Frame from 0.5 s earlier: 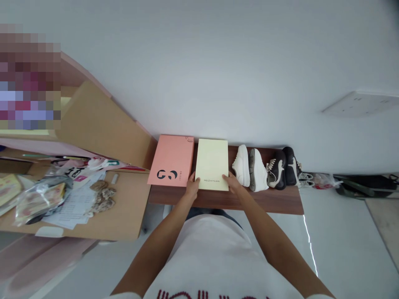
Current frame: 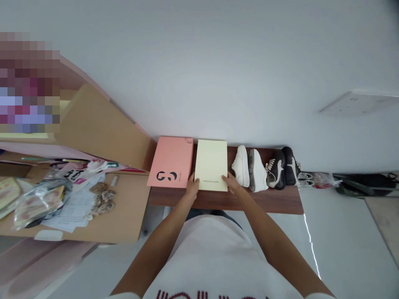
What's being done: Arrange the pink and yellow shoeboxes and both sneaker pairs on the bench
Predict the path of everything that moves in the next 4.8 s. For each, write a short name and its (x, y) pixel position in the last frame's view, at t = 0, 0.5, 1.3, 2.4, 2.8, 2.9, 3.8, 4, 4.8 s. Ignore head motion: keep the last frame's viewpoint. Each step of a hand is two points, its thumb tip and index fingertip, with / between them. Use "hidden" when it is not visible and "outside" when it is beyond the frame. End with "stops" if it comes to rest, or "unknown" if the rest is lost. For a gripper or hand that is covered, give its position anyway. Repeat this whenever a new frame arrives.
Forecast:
white sneaker: (241, 166) (241, 166) (240, 165) (238, 163) (235, 163) (235, 162) stops
white sneaker: (257, 171) (257, 171) (256, 169) (255, 163) (252, 163) (251, 162) (249, 165) stops
black sneaker with cream stripe: (276, 171) (276, 171) (276, 171) (276, 171) (276, 171) (276, 171) (275, 169) (271, 169) (274, 163)
left hand: (201, 179)/(195, 172) (209, 183)/(201, 171) (245, 186)/(237, 177) (246, 182)/(244, 180) (244, 179)/(243, 179) (244, 179)/(242, 179) (277, 189)/(276, 177) (278, 190)/(270, 179) (284, 182)/(283, 179)
right hand: (221, 176)/(221, 172) (225, 176)/(228, 169) (259, 189)/(262, 184) (255, 182)/(255, 181) (253, 182)/(253, 181) (252, 182)/(252, 180) (293, 178)/(302, 173) (288, 183)/(293, 174) (295, 185)/(293, 182)

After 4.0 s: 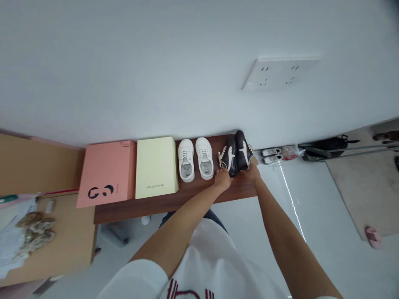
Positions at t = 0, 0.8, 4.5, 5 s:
black sneaker with cream stripe: (229, 157) (228, 152) (226, 165) (231, 161)
black sneaker with cream stripe: (243, 150) (246, 149) (240, 169) (248, 159)
left hand: (232, 179)/(225, 169) (235, 171)/(235, 167) (193, 229)/(194, 233) (233, 168)/(233, 167)
right hand: (243, 170)/(248, 159) (248, 171)/(247, 168) (229, 203)/(227, 198) (258, 164)/(256, 165)

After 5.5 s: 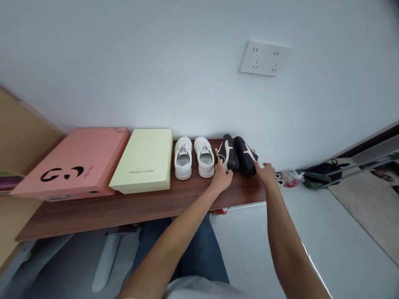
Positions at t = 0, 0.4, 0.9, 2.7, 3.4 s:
pink shoebox: (75, 163) (75, 163) (75, 163) (64, 171) (77, 173)
white sneaker: (183, 158) (188, 159) (190, 162) stops
white sneaker: (204, 157) (207, 159) (216, 163) (211, 168) (211, 168)
left hand: (228, 171)/(223, 161) (187, 164)/(187, 170) (182, 192)/(180, 182) (4, 190)/(16, 185) (108, 205)/(111, 187)
right hand: (256, 163)/(265, 164) (204, 164)/(209, 170) (225, 178)/(232, 175) (93, 181)/(105, 172) (99, 225)/(100, 205)

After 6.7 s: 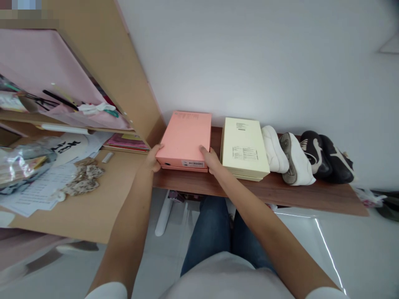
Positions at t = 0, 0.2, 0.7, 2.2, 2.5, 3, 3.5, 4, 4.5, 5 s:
pink shoebox: (186, 141) (185, 141) (184, 138) (199, 136) (199, 136) (180, 139) stops
left hand: (165, 145)/(169, 146) (160, 141)/(168, 145) (153, 146)/(161, 145) (180, 155)/(183, 156) (174, 157)/(177, 156) (154, 150)/(154, 142) (156, 147)/(158, 138) (157, 148)/(158, 139) (156, 147)/(155, 139) (195, 137)/(192, 128)

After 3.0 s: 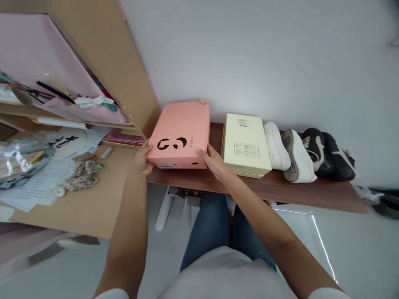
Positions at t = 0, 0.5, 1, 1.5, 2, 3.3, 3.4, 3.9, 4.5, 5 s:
pale yellow shoebox: (246, 145) (246, 145) (246, 145) (246, 145) (246, 145) (237, 142) (236, 141) (240, 141) (244, 142) (241, 139)
left hand: (154, 146)/(154, 137) (155, 143)/(157, 134) (157, 144)/(158, 135) (156, 142)/(155, 135) (196, 132)/(193, 123) (217, 147)/(216, 145) (217, 147)/(217, 147) (236, 147)/(232, 137) (224, 153)/(223, 153) (222, 151)/(218, 143)
right hand: (198, 148)/(200, 139) (194, 154)/(196, 144) (194, 155)/(195, 147) (193, 153)/(200, 144) (237, 143)/(246, 127) (255, 151)/(258, 144) (254, 151)/(254, 144) (254, 147)/(255, 136) (271, 153)/(263, 142) (275, 152)/(261, 147)

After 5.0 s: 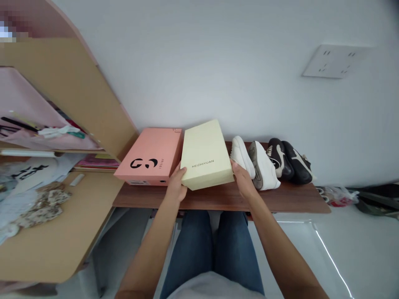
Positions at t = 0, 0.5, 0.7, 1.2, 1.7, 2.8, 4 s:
pale yellow shoebox: (206, 155) (203, 158) (202, 159) (201, 160) (201, 159) stops
white sneaker: (264, 167) (264, 167) (264, 167) (264, 167) (264, 167) (263, 166) (258, 160)
left hand: (187, 168)/(187, 161) (186, 167)/(182, 158) (185, 168)/(182, 158) (184, 169)/(182, 161) (187, 166)/(185, 158) (243, 177)/(234, 166) (246, 180)/(247, 177)
right hand: (232, 165)/(224, 160) (221, 170)/(215, 169) (219, 171)/(214, 170) (217, 173)/(214, 170) (218, 173)/(218, 168) (267, 184)/(273, 175) (259, 182)/(260, 173)

